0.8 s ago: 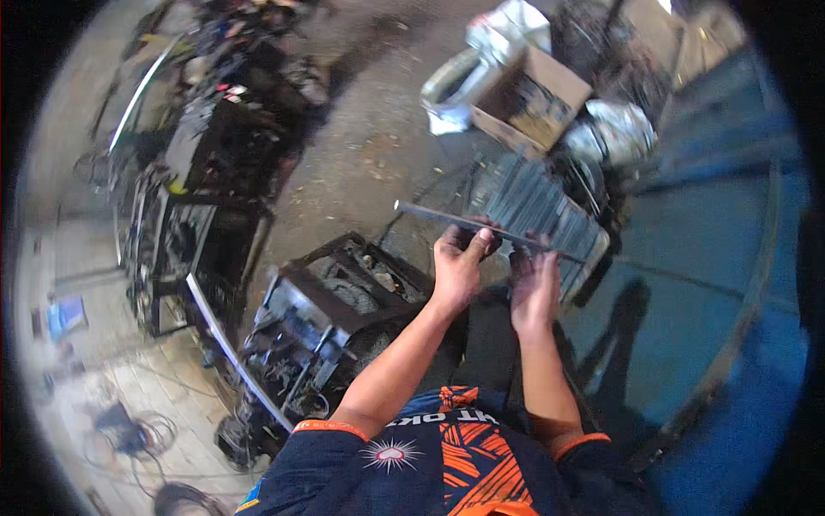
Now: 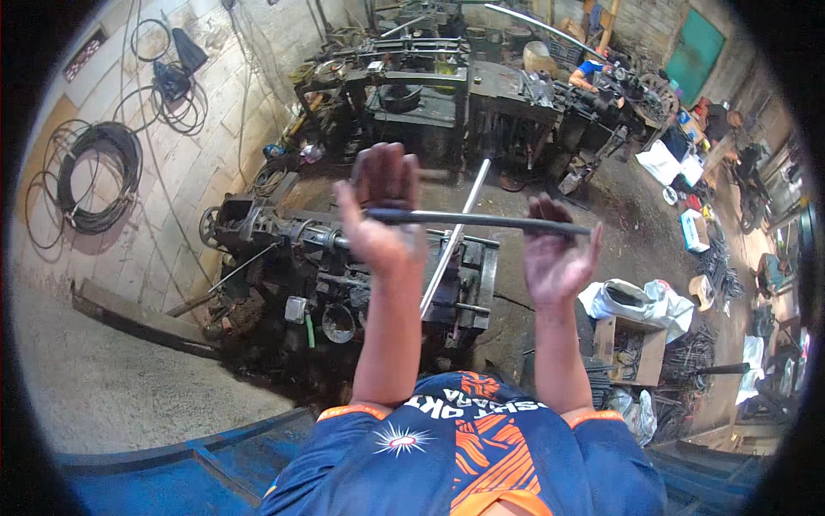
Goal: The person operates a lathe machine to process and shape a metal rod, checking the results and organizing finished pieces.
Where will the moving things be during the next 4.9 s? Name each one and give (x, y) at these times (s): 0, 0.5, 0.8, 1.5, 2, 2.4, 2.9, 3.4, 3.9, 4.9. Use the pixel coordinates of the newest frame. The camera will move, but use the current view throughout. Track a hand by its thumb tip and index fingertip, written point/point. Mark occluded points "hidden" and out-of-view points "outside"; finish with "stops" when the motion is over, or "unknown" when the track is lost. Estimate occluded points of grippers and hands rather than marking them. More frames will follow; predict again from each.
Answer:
short dark metal rod: (477, 221) (462, 200) (473, 197) (495, 213) (499, 277) (494, 300) (495, 299) (501, 301) (471, 281) (455, 273)
long silver vise handle bar: (454, 240) (454, 240) (454, 240) (454, 240) (454, 240) (454, 240) (454, 240) (454, 240) (454, 240) (450, 221)
left hand: (326, 191)/(361, 155) (300, 206)/(319, 171) (315, 205)/(330, 163) (323, 236)/(364, 169) (403, 276)/(426, 249) (445, 357)/(446, 354) (386, 278)/(386, 280) (415, 269)/(414, 271) (422, 261)/(423, 265) (398, 255)/(402, 258)
right hand: (602, 224)/(561, 203) (615, 184)/(559, 142) (628, 179)/(579, 136) (625, 183)/(584, 153) (540, 258)/(532, 250) (491, 292)/(492, 285) (480, 287)/(479, 285) (481, 288)/(481, 282) (468, 283)/(471, 276) (464, 272)/(478, 276)

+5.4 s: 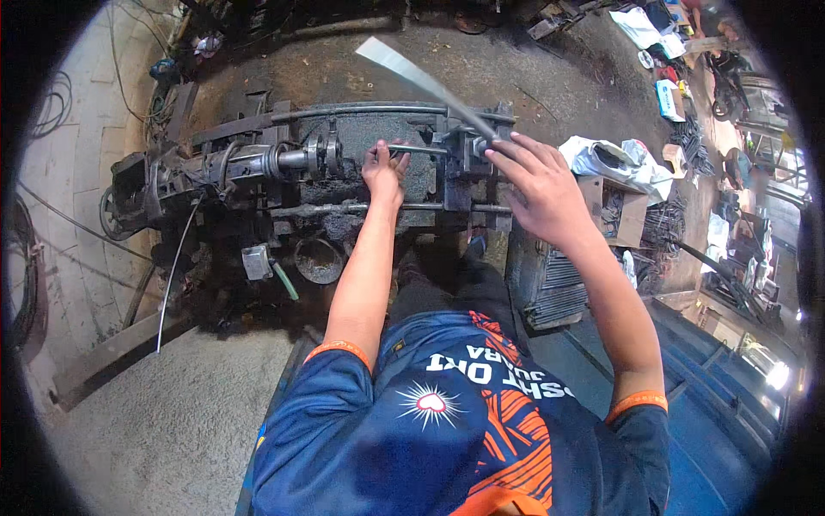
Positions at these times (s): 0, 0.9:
long silver vise handle bar: (458, 106) (467, 154)
left hand: (379, 143)/(384, 144) (377, 206)/(364, 196)
right hand: (517, 182)/(497, 154) (533, 95)/(546, 102)

